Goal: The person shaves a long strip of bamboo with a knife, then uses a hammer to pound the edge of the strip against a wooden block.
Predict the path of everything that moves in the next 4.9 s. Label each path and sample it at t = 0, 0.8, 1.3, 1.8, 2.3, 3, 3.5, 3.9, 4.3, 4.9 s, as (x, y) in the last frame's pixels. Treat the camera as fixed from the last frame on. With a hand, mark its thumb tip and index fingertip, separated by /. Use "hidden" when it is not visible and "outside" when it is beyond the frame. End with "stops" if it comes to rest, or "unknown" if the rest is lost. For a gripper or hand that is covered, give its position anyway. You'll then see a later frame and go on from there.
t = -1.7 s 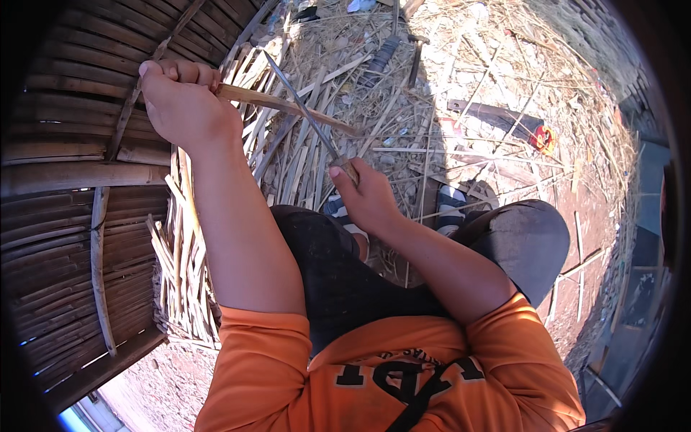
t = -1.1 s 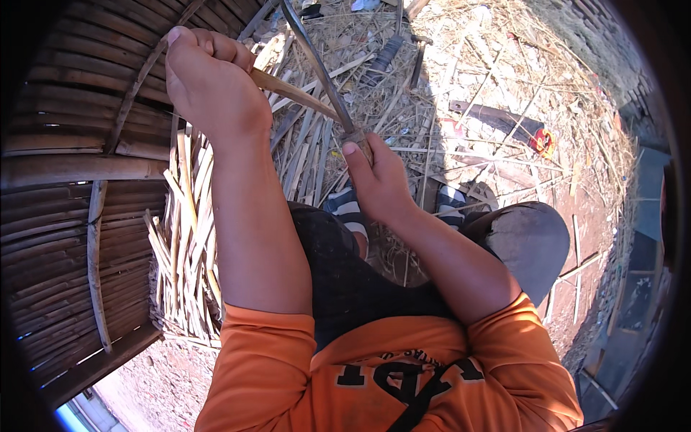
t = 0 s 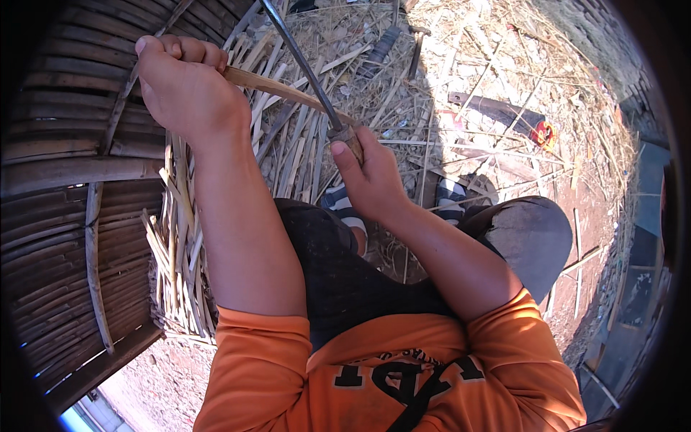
long knife with wooden handle: (313, 82) (325, 114) (342, 120) (323, 121) (327, 118) (334, 90) (342, 92) (342, 109) (347, 129) (342, 110)
left hand: (152, 42)/(176, 56) (155, 37)/(179, 50) (157, 34)/(181, 47) (145, 50)/(164, 61) (144, 53)/(163, 64) (148, 48)/(168, 60) (159, 38)/(180, 54) (139, 58)/(157, 69) (145, 55)/(161, 67) (143, 53)/(164, 62)
right hand: (333, 149)/(345, 153) (343, 166)/(354, 168) (355, 160)/(368, 163) (341, 166)/(352, 170) (345, 163)/(359, 169) (344, 150)/(356, 151) (351, 147)/(360, 150) (353, 152)/(364, 158) (356, 162)/(367, 167) (353, 155)/(367, 160)

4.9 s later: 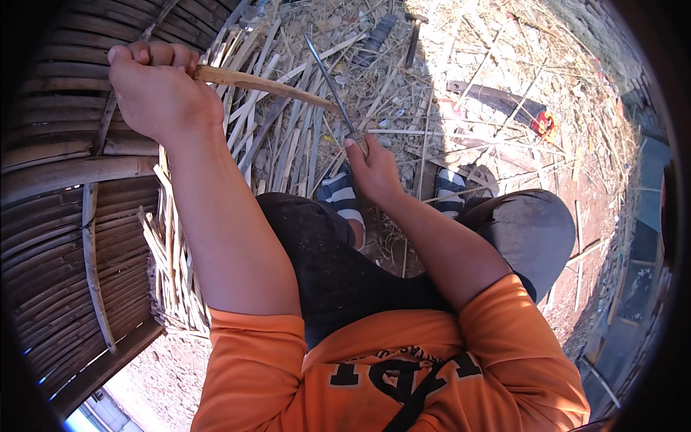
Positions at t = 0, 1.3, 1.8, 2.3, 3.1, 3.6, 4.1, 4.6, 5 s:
long knife with wooden handle: (337, 99) (356, 134) (360, 136) (363, 137) (356, 108) (350, 108) (365, 136) stops
left hand: (123, 52)/(144, 60) (129, 46)/(147, 56) (128, 45)/(150, 53) (138, 35)/(155, 48) (133, 37)/(147, 51) (131, 41)/(146, 52) (126, 43)/(145, 53) (131, 44)/(143, 56) (129, 41)/(146, 52)
right hand: (349, 146)/(363, 150) (365, 160)/(379, 168) (367, 161)/(381, 166) (369, 162)/(384, 164) (366, 148)/(378, 151) (360, 150)/(371, 151) (374, 162)/(385, 171) (374, 160)/(375, 177) (376, 159)/(388, 169)

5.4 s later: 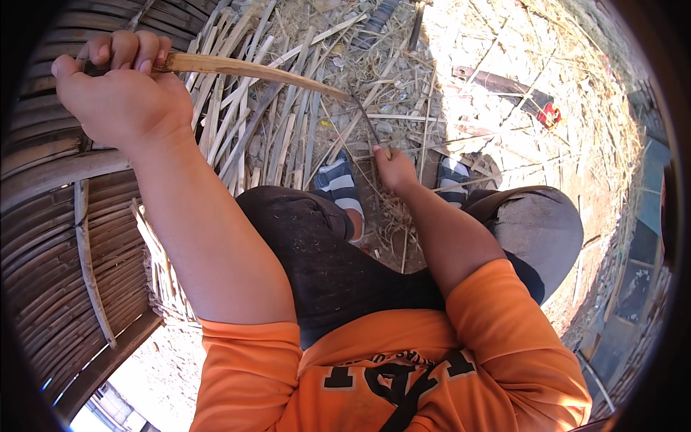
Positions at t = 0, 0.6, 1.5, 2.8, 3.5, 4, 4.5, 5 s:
long knife with wooden handle: (368, 123) (363, 78) (352, 120) (353, 82) (304, 44) (272, 91) (259, 93) (271, 76)
bamboo strip with dark brown skin: (242, 68) (222, 59) (213, 69) (202, 67) (202, 67) (209, 74) (212, 74) (223, 61)
left hand: (75, 60)/(106, 57) (56, 63)/(76, 69) (61, 81)/(72, 81) (63, 76)/(78, 53) (48, 84)/(96, 42) (54, 88)/(99, 54) (59, 83)/(104, 52) (64, 67)/(119, 34)
right hand: (377, 148)/(386, 159) (370, 116)/(372, 127) (360, 131)/(371, 138) (365, 106)/(360, 127) (320, 93)/(327, 112) (307, 147)/(323, 154) (300, 152)/(324, 157) (308, 141)/(332, 146)

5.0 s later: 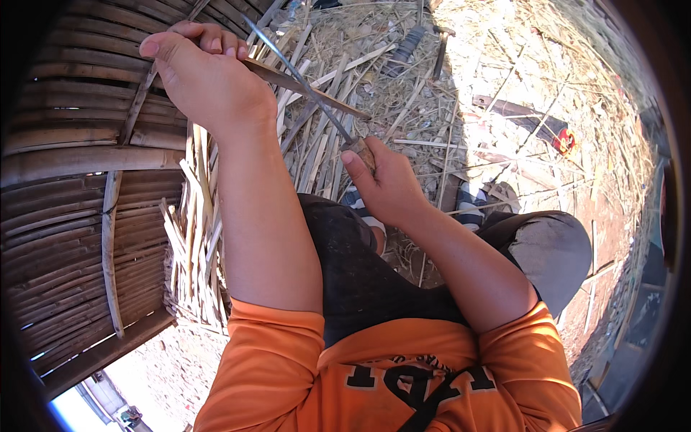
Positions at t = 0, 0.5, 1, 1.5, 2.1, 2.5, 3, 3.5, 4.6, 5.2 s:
long knife with wooden handle: (315, 97) (327, 68) (364, 59) (323, 82) (321, 91) (329, 88) (336, 88) (341, 92) (343, 102) (332, 113)
bamboo strip with dark brown skin: (283, 80) (272, 71) (284, 88) (280, 89) (281, 87) (282, 88) (284, 89) (284, 89) (272, 91) (272, 93)
left hand: (139, 54)/(193, 39) (160, 18)/(204, 24) (165, 31)/(199, 41) (152, 48)/(182, 53) (156, 47)/(183, 53) unknown
right hand: (345, 156)/(364, 163) (352, 135)/(372, 151) (380, 131)/(390, 144) (353, 147)/(368, 157) (348, 158)/(367, 162) (353, 147)/(370, 157) (356, 149)/(371, 158) (360, 149)/(374, 156) (358, 150)/(371, 155) (357, 157)/(371, 157)

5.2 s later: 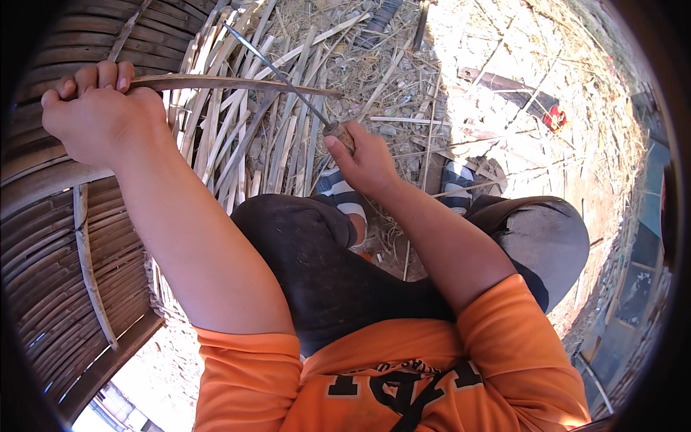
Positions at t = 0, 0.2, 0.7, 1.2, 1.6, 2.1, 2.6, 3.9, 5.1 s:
long knife with wooden handle: (297, 93) (349, 125) (300, 104) (303, 105) (350, 119) (364, 118) (431, 37) (325, 101) (587, 40)
bamboo strip with dark brown skin: (216, 82) (215, 89) (220, 86) (216, 87) (211, 87) (203, 90) (122, 130) (161, 127) hidden
left hand: (59, 91)/(75, 91) (63, 96)/(77, 98) (58, 99)/(73, 98) (58, 101)/(73, 102) (58, 101)/(73, 100) (32, 140)/(44, 141) (48, 313)/(52, 312) (89, 323)/(93, 321) (178, 273)/(185, 270)
right hand: (329, 143)/(345, 140) (353, 152)/(368, 151) (338, 150)/(351, 144) (340, 150)/(353, 147) (365, 154)/(377, 158) (376, 145)/(383, 159) (443, 54)/(441, 83) (416, 137)/(444, 104) (610, 107)/(593, 115)

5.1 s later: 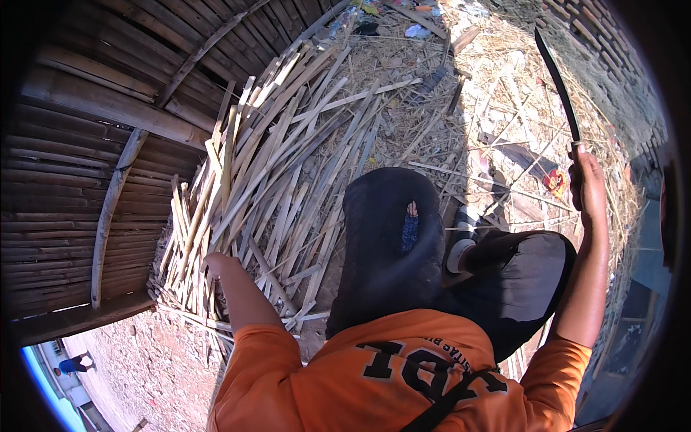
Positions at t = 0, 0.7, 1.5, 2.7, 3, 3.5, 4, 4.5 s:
long knife with wooden handle: (566, 103) (568, 129) (554, 110) (358, 147) (405, 129) (373, 178) (407, 120) (480, 83)
pale bamboo strip: hidden (230, 151) (309, 128) (380, 88) (404, 142) (393, 158) (391, 154) (402, 152)
left hand: (201, 253)/(207, 253) (239, 178)/(215, 175) (276, 198)/(270, 198) (318, 213)/(316, 220) (343, 246)/(336, 254) (335, 262)/(328, 273) stops
right hand: (580, 146)/(569, 156) (577, 157)/(567, 171) (567, 144)/(558, 156) (433, 174)/(444, 143) (457, 178)/(470, 155) (449, 179)/(452, 163) (467, 160)/(467, 143) (491, 137)/(496, 128)

